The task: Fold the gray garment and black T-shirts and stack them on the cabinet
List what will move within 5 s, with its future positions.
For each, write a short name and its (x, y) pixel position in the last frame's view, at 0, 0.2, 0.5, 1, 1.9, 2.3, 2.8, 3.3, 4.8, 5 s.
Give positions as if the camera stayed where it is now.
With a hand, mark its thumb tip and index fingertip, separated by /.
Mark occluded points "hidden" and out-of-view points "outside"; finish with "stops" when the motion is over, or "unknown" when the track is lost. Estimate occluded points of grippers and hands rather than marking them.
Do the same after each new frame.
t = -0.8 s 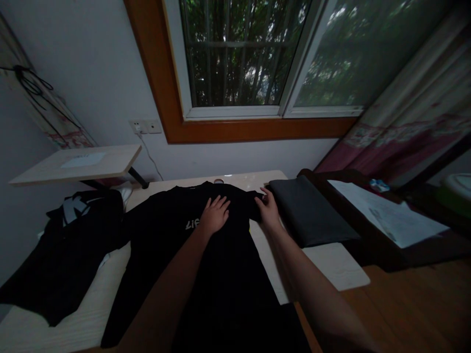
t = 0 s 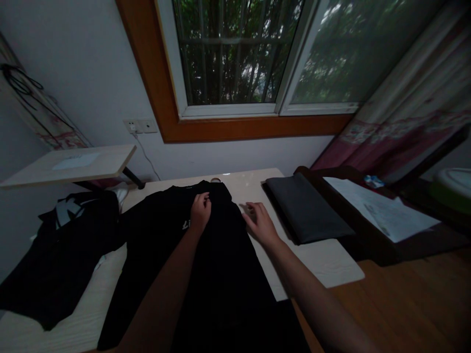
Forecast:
left hand: (208, 200)/(211, 194) (217, 208)/(218, 198) (214, 213)/(218, 203) (202, 209)/(209, 201) (212, 213)/(217, 206) (204, 215)/(213, 202) (204, 211)/(208, 199) (200, 212)/(210, 205) (211, 208)/(214, 196) (211, 208)/(214, 197)
right hand: (245, 215)/(245, 204) (240, 223)/(241, 212) (244, 221)/(240, 215) (246, 221)/(241, 218) (239, 221)/(238, 220) (240, 221)/(239, 221) (243, 224)/(239, 221) (245, 224)/(239, 222) (213, 195)/(217, 185) (214, 195)/(217, 185)

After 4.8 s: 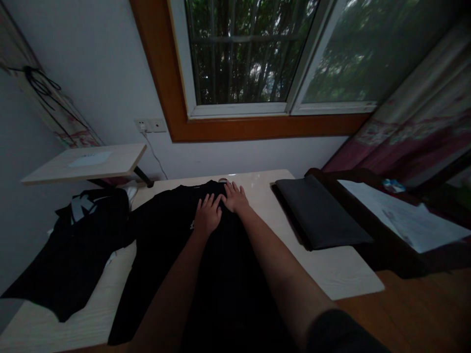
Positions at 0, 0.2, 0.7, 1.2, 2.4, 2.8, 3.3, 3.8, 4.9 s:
black T-shirt with white LIFE print: (205, 254) (205, 254) (205, 254) (205, 254) (206, 256) (224, 263) (222, 256) stops
left hand: (219, 209)/(222, 197) (219, 209)/(222, 198) (219, 209)/(222, 199) (219, 209)/(220, 199) (167, 249)/(171, 235) (189, 257)/(191, 241) (203, 219)/(201, 209) (203, 205)/(198, 194) (200, 205)/(196, 194)
right hand: (221, 195)/(224, 185) (222, 195)/(224, 185) (230, 205)/(231, 194) (248, 227)/(245, 213) (259, 228)/(258, 224) (281, 233)/(276, 224) (240, 220)/(237, 209) (230, 200)/(231, 190) (233, 204)/(236, 193)

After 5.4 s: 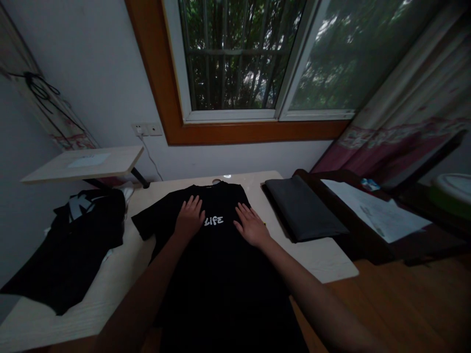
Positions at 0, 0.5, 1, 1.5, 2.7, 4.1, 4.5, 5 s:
left hand: (202, 212)/(202, 201) (187, 225)/(181, 212) (179, 228)/(180, 215) (183, 232)/(187, 221) (180, 232)/(184, 222) (157, 198)/(157, 197) (167, 214)/(169, 208) (163, 244)/(165, 230)
right hand: (235, 221)/(236, 208) (237, 226)/(238, 212) (240, 233)/(240, 217) (240, 233)/(240, 217) (240, 233)/(240, 218) (241, 232)/(241, 218) (242, 232)/(241, 218) (215, 219)/(214, 214)

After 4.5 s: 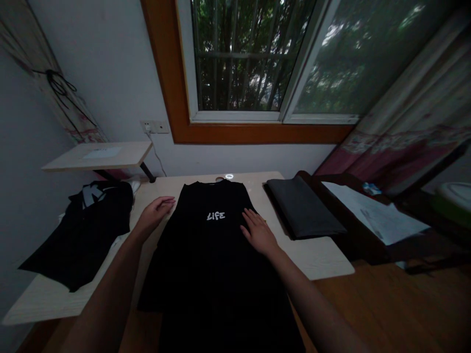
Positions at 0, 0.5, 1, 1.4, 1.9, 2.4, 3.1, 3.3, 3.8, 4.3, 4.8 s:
left hand: (173, 206)/(175, 200) (167, 234)/(170, 222) (164, 234)/(167, 224) (160, 232)/(165, 226) (172, 227)/(180, 220) (197, 203)/(197, 195) (180, 194)/(179, 191) (182, 194)/(180, 195) (178, 192)/(177, 191) (186, 196)/(189, 189) (185, 197)/(188, 188)
right hand: (243, 227)/(242, 214) (218, 214)/(217, 209) (203, 209)/(204, 211) (207, 211)/(207, 205) (206, 213)/(204, 210) stops

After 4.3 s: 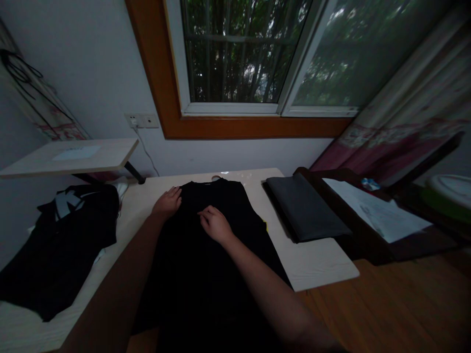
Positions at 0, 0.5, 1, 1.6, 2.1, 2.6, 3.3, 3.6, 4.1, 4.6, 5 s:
left hand: (180, 199)/(182, 191) (178, 200)/(181, 190) (175, 237)/(177, 222) (153, 263)/(160, 243) (159, 251)/(161, 234) (181, 244)/(182, 229) (174, 242)/(172, 231) (161, 229)/(162, 222) (165, 206)/(171, 207) (169, 202)/(167, 196) (166, 195)/(164, 192)
right hand: (202, 218)/(197, 215) (202, 218)/(198, 216) (197, 224)/(193, 220) (200, 222)/(196, 219) (208, 230)/(199, 220) (248, 227)/(244, 215) (247, 225)/(245, 216) (252, 212)/(248, 207) (244, 195)/(242, 193) (242, 193)/(242, 194) (240, 186)/(239, 186)

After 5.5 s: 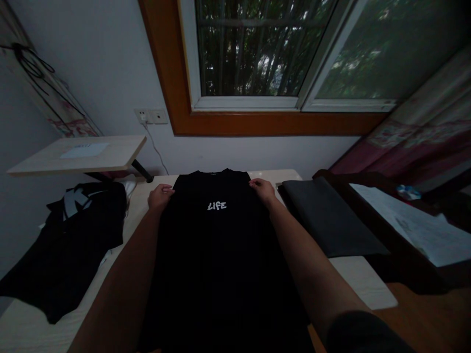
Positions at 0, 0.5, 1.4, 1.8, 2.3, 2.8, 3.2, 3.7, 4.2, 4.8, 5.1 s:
right hand: (250, 184)/(250, 184) (252, 186)/(250, 183) (258, 215)/(254, 206) (261, 219)/(258, 208) (261, 216)/(256, 204) (262, 217)/(257, 207) (265, 218)/(259, 208) (260, 214)/(255, 205) (263, 220)/(259, 209) stops

